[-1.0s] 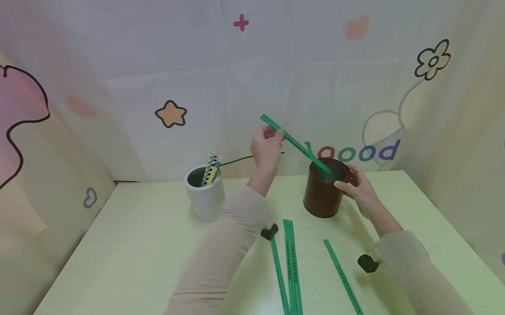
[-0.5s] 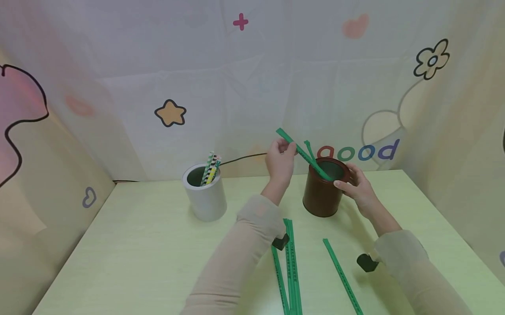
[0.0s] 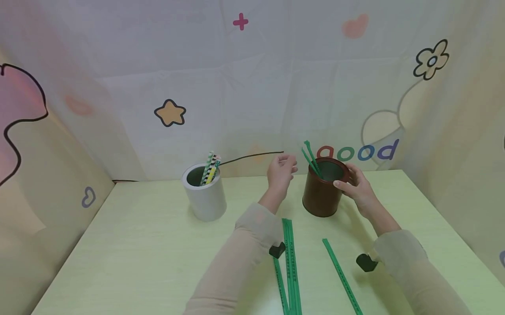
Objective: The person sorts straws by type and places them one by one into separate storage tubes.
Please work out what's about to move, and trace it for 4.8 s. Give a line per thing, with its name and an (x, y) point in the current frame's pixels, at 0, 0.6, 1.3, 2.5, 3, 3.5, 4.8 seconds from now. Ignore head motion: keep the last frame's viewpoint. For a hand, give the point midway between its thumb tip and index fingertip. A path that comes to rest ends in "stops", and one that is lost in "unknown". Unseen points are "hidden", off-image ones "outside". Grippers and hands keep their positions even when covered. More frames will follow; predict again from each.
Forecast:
green wrapped straw: (279, 276) (279, 276) (279, 276) (278, 272) (276, 273) (259, 272) (278, 197)
left hand: (292, 156) (277, 170) (269, 204) (273, 238) (274, 240) (268, 239) (275, 165)

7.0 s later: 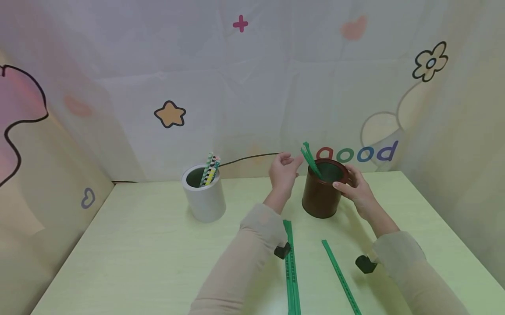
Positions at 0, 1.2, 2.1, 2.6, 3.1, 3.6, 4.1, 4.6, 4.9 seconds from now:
green wrapped straw: (288, 269) (288, 269) (288, 269) (286, 268) (270, 267) (265, 266) (271, 251) (283, 208) (290, 180)
left hand: (296, 155) (282, 194) (285, 223) (284, 226) (276, 227) (276, 229) (276, 214) (281, 173) (282, 150)

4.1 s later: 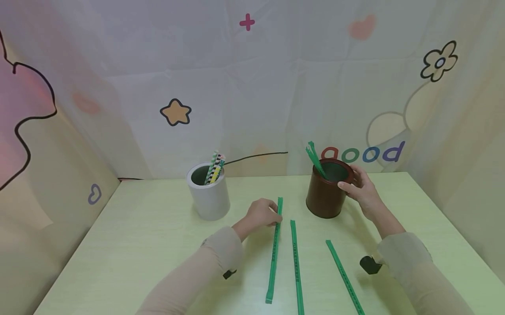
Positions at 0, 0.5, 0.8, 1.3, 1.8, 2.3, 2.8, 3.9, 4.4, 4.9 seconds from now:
green wrapped straw: (275, 250) (288, 207) (295, 179) (295, 147) (298, 144) (304, 152) (312, 160) hidden hidden hidden
left hand: (280, 213) (286, 172) (287, 149) (279, 127) (286, 130) (295, 140) (305, 152) (296, 180) (295, 201) (295, 218)

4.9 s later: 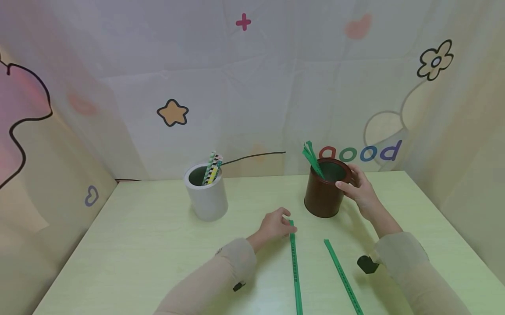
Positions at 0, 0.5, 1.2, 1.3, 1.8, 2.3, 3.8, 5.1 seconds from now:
green wrapped straw: (295, 267) (296, 267) (282, 268) (278, 268) (277, 263) (290, 225) (293, 147) hidden
left hand: (293, 218) (294, 228) (291, 231) (291, 232) (293, 226) (296, 189) (278, 132) (302, 157)

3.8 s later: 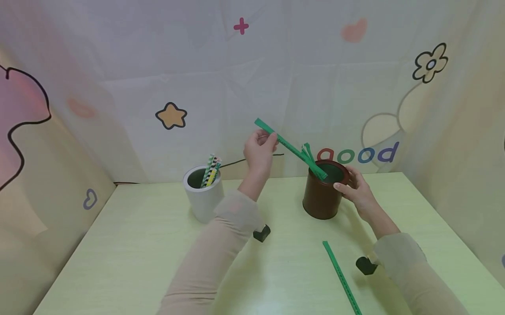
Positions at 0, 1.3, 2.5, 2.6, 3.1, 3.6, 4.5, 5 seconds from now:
green wrapped straw: (342, 277) (342, 277) (342, 277) (342, 277) (342, 277) (340, 281) (290, 281) (284, 277)
left hand: (276, 134) (300, 158) (315, 217) (318, 222) (328, 244) (328, 257) (308, 248) (305, 243)

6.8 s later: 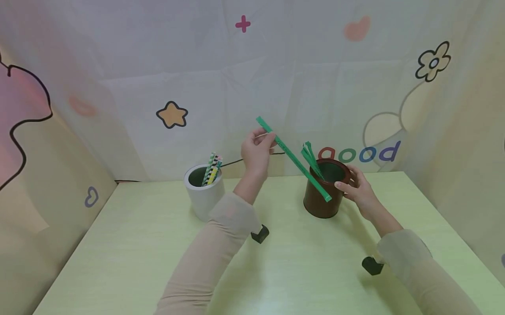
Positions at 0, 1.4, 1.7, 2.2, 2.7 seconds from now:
green wrapped straw: (294, 159) (303, 160) (308, 165) hidden hidden
left hand: (273, 133) (289, 149) (297, 157) (305, 163) (299, 168)

